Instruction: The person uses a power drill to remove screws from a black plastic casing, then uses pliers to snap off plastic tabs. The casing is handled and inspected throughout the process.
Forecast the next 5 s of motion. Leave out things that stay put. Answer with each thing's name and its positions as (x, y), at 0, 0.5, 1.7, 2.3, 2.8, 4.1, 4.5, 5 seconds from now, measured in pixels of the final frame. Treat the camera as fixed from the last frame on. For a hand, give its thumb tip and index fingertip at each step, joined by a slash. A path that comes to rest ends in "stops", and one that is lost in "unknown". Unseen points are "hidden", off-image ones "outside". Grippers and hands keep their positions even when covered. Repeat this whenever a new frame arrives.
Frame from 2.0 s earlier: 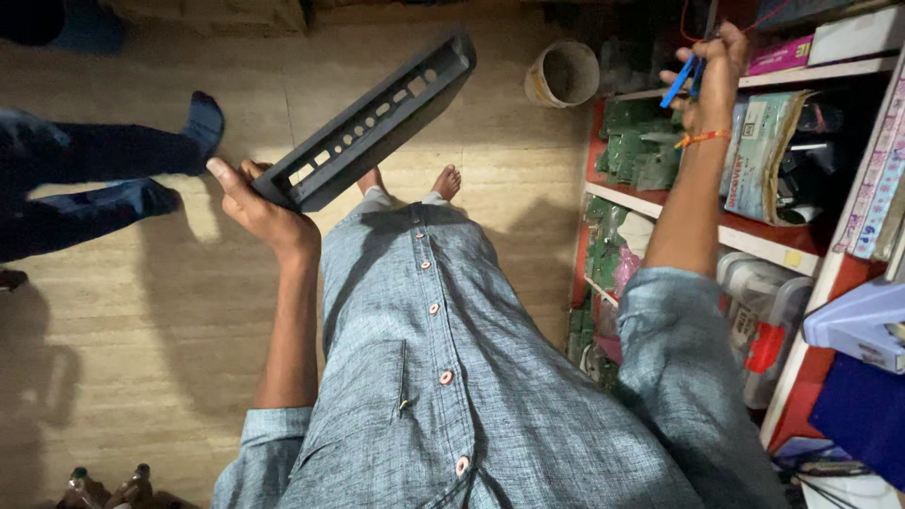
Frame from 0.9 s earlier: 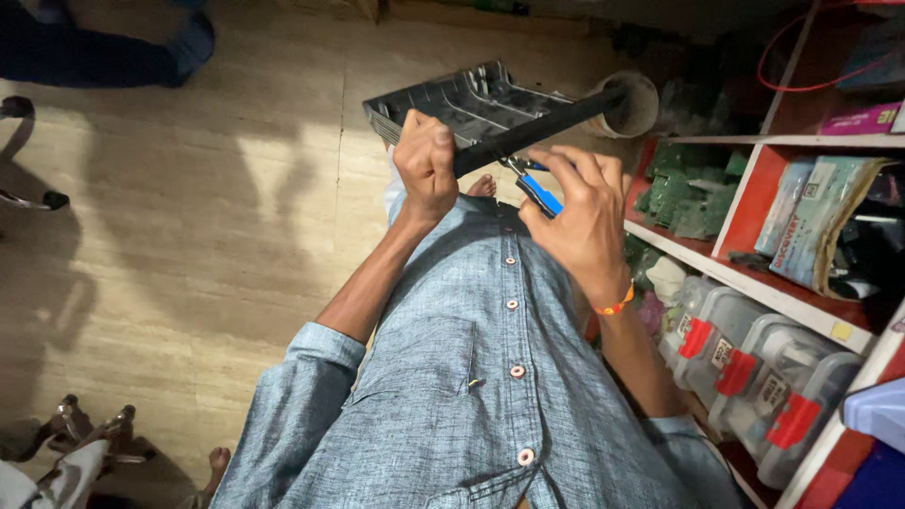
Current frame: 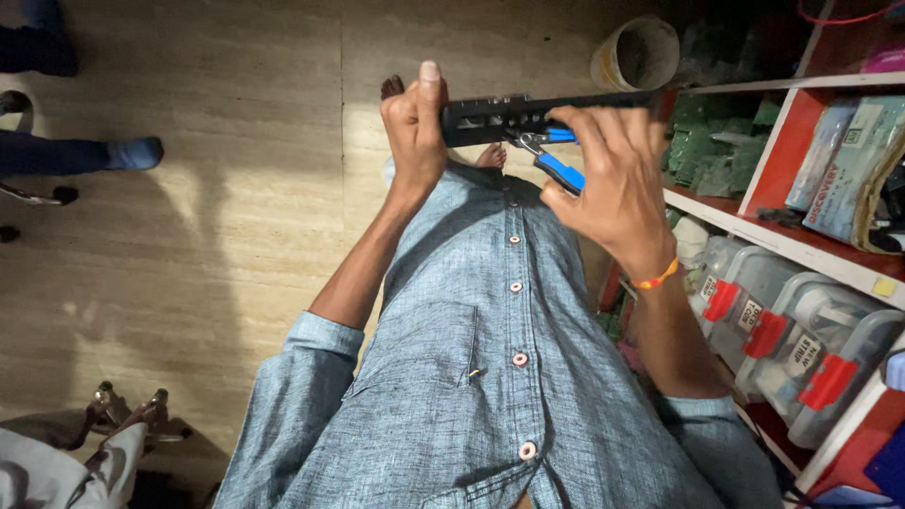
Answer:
black plastic casing: (530, 117) (539, 136) (545, 157) (549, 143) (551, 131) (566, 96) (570, 101) (572, 108)
blue-handled cutting pliers: (554, 154) (566, 135) (554, 160) (558, 152) (557, 147) (569, 124) (577, 124) (576, 129)
left hand: (428, 72)/(432, 121) (429, 41)/(429, 110) (438, 74)/(446, 135) (442, 69)/(450, 123) (439, 73)/(456, 117) (413, 68)/(437, 126) (429, 62)/(446, 124) (438, 57)/(450, 124)
right hand: (552, 177)/(560, 120) (574, 121)/(546, 106) (573, 162)/(547, 120) (585, 162)/(542, 102) (569, 176)/(537, 91) (584, 140)/(580, 118) (595, 124)/(569, 112) (621, 127)/(583, 95)

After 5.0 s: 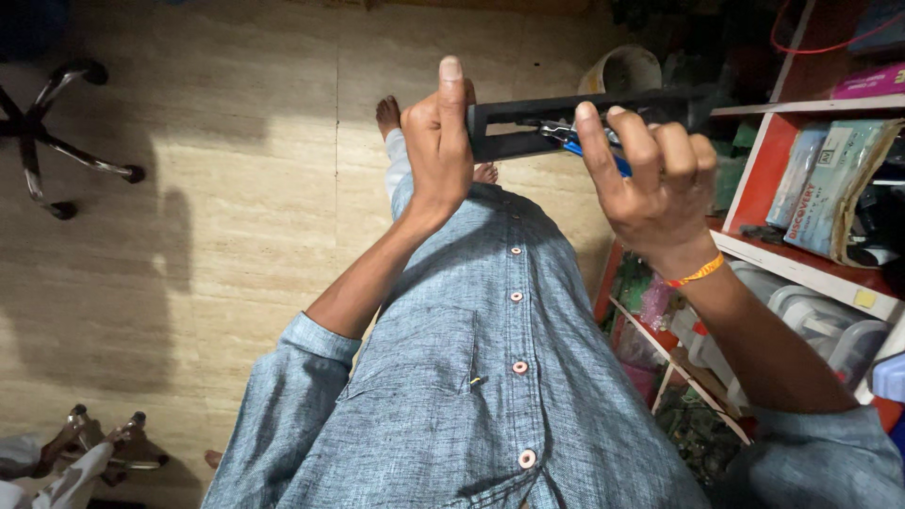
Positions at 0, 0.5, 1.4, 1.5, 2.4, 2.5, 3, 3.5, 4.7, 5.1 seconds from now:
black plastic casing: (573, 122) (570, 145) (565, 134) (554, 119) (561, 128) (561, 135) (552, 148) (545, 149) stops
blue-handled cutting pliers: (577, 141) (581, 152) (568, 156) (567, 155) (566, 146) (565, 146) (563, 139) (552, 147) stops
left hand: (447, 72)/(455, 136) (465, 77)/(459, 142) (453, 91)/(461, 139) (450, 94)/(462, 133) (448, 87)/(458, 143) (448, 83)/(457, 141) stops
right hand: (619, 140)/(584, 108) (594, 154)/(574, 116) (565, 180)/(578, 144) (559, 183)/(569, 147) (565, 166)/(569, 127) (561, 163)/(567, 126) (550, 170)/(586, 99) (549, 171)/(582, 128) (555, 175)/(575, 117) (556, 174)/(563, 102)

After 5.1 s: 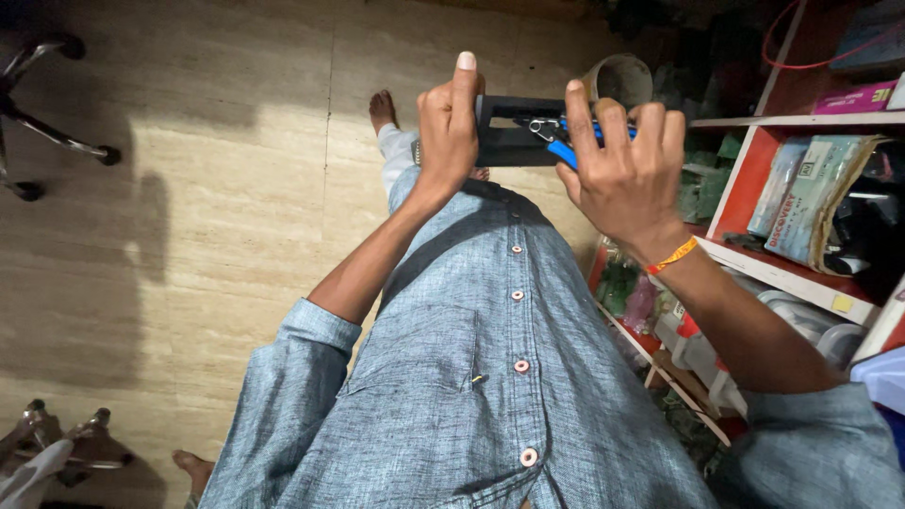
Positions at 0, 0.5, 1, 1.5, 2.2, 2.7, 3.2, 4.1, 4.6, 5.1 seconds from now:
black plastic casing: (554, 133) (543, 142) (539, 69) (558, 87) (553, 113) (552, 129) (549, 108) (511, 66) (510, 72) (511, 78)
blue-handled cutting pliers: (563, 139) (556, 144) (546, 137) (586, 128) (587, 122) (589, 126) (607, 138) (590, 142) (580, 138) (575, 135)
left hand: (462, 60)/(463, 115) (456, 58)/(460, 115) (439, 79)/(457, 112) (412, 65)/(429, 117) (425, 59)/(434, 122) (438, 20)/(432, 93) (417, 30)/(420, 99) (491, 118)/(475, 142) (479, 94)/(464, 120) (452, 78)/(452, 110)
right hand: (563, 164)/(577, 89) (561, 171)/(560, 94) (541, 153)/(548, 82) (568, 138)/(598, 102) (608, 104)/(595, 93) (601, 117)/(581, 116) (602, 163)/(617, 103) (573, 169)/(594, 108) (574, 159)/(585, 126) (570, 158)/(577, 124)

